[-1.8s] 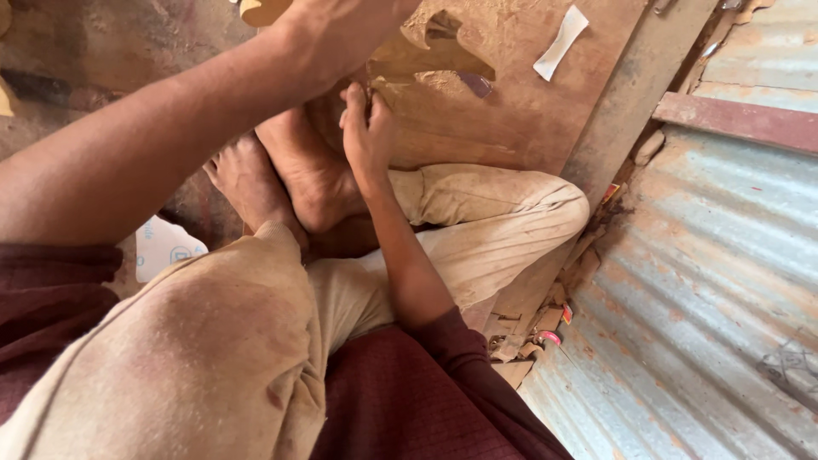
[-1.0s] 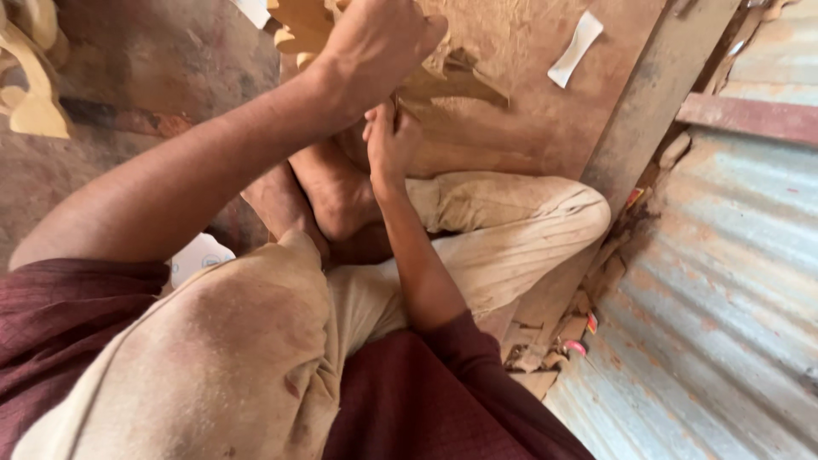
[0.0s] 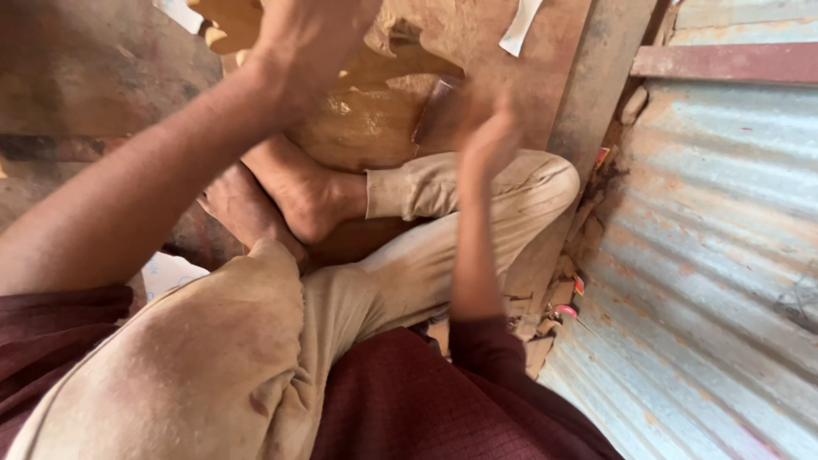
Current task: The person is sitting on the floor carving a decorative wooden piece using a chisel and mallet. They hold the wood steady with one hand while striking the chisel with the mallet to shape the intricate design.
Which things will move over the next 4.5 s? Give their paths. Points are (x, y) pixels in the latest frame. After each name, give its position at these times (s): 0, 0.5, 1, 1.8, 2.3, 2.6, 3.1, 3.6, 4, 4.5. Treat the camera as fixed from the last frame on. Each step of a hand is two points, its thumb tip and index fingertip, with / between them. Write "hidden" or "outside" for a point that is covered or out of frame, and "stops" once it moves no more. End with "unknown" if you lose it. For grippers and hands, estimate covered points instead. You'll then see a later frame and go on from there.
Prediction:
carved wooden piece: (363, 68) (357, 71) (348, 81) (343, 81) (345, 88) (330, 58) (316, 16) (328, 49) (316, 65) (317, 52)
white-backed maroon sandpaper strip: (521, 23) (501, 17) (425, 48) (415, 65) (428, 64) (415, 61) (413, 47) (416, 63) (407, 75) (398, 62)
right hand: (466, 79)/(485, 81) (512, 9)/outside (455, 37)/(435, 21) (403, 77)/(410, 48) (425, 68)/(424, 59) (421, 63)/(423, 56) (426, 51)/(426, 38) (417, 73)/(417, 66) (404, 81)/(407, 81) (399, 77)/(407, 65)

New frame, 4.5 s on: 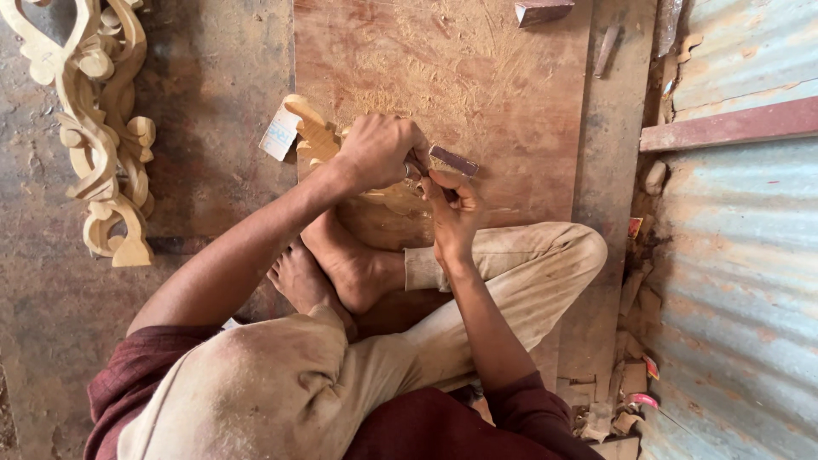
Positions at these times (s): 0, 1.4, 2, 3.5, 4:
carved wooden piece: (364, 172) (364, 179) (360, 170) (375, 153) (379, 156)
left hand: (402, 157)/(418, 161) (413, 161)/(406, 157) (419, 168)/(405, 162) (360, 158)/(353, 147) (377, 144)/(363, 126)
right hand: (427, 183)/(432, 173) (445, 185)/(427, 163) (444, 179)/(426, 174) (382, 195)/(375, 168) (388, 195)/(382, 179)

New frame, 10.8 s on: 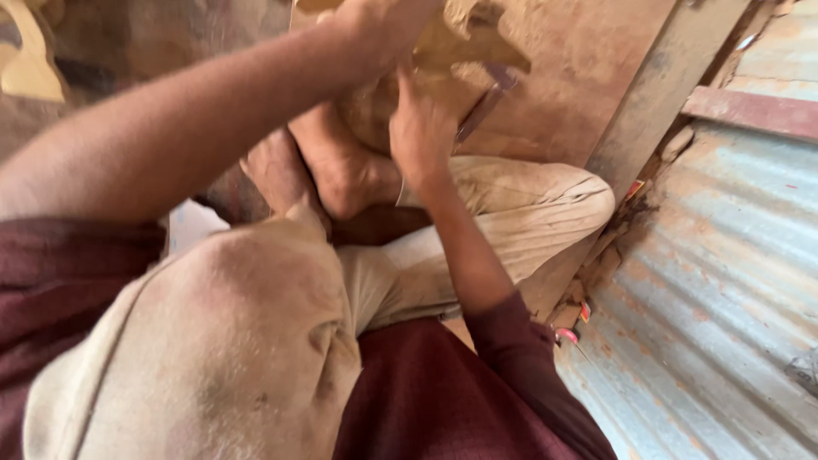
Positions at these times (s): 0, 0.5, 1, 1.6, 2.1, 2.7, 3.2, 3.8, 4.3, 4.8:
carved wooden piece: (428, 45) hidden hidden (430, 47) (428, 47) (431, 48) (433, 51) (436, 53) (439, 62) (444, 66)
white-backed maroon sandpaper strip: (403, 70) (402, 77) (399, 74) (404, 89) (407, 85) (396, 93) hidden hidden hidden hidden
right hand: (408, 102)/(405, 47) (409, 103)/(404, 57) (411, 101)/(404, 46) (412, 94)/(402, 92) (399, 85)/(408, 79) (394, 63)/(389, 81) (403, 52)/(401, 80) (395, 69)/(387, 86) (407, 64)/(399, 70) (396, 70)/(400, 76)

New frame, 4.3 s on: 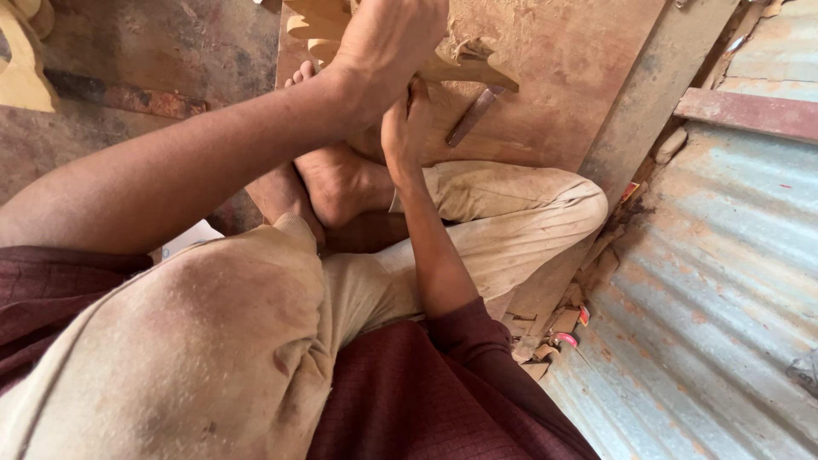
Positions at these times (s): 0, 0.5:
left hand: (382, 23)/(391, 27) (386, 25)/(398, 4)

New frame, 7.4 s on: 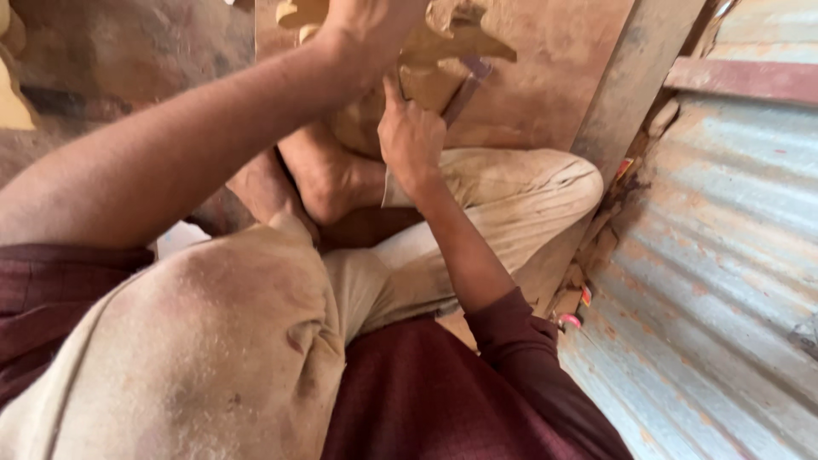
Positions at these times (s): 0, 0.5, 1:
carved wooden piece: (415, 46) (380, 26) (340, 3)
right hand: (389, 95)/(386, 55) (403, 113)/(395, 61) (389, 106)/(420, 61)

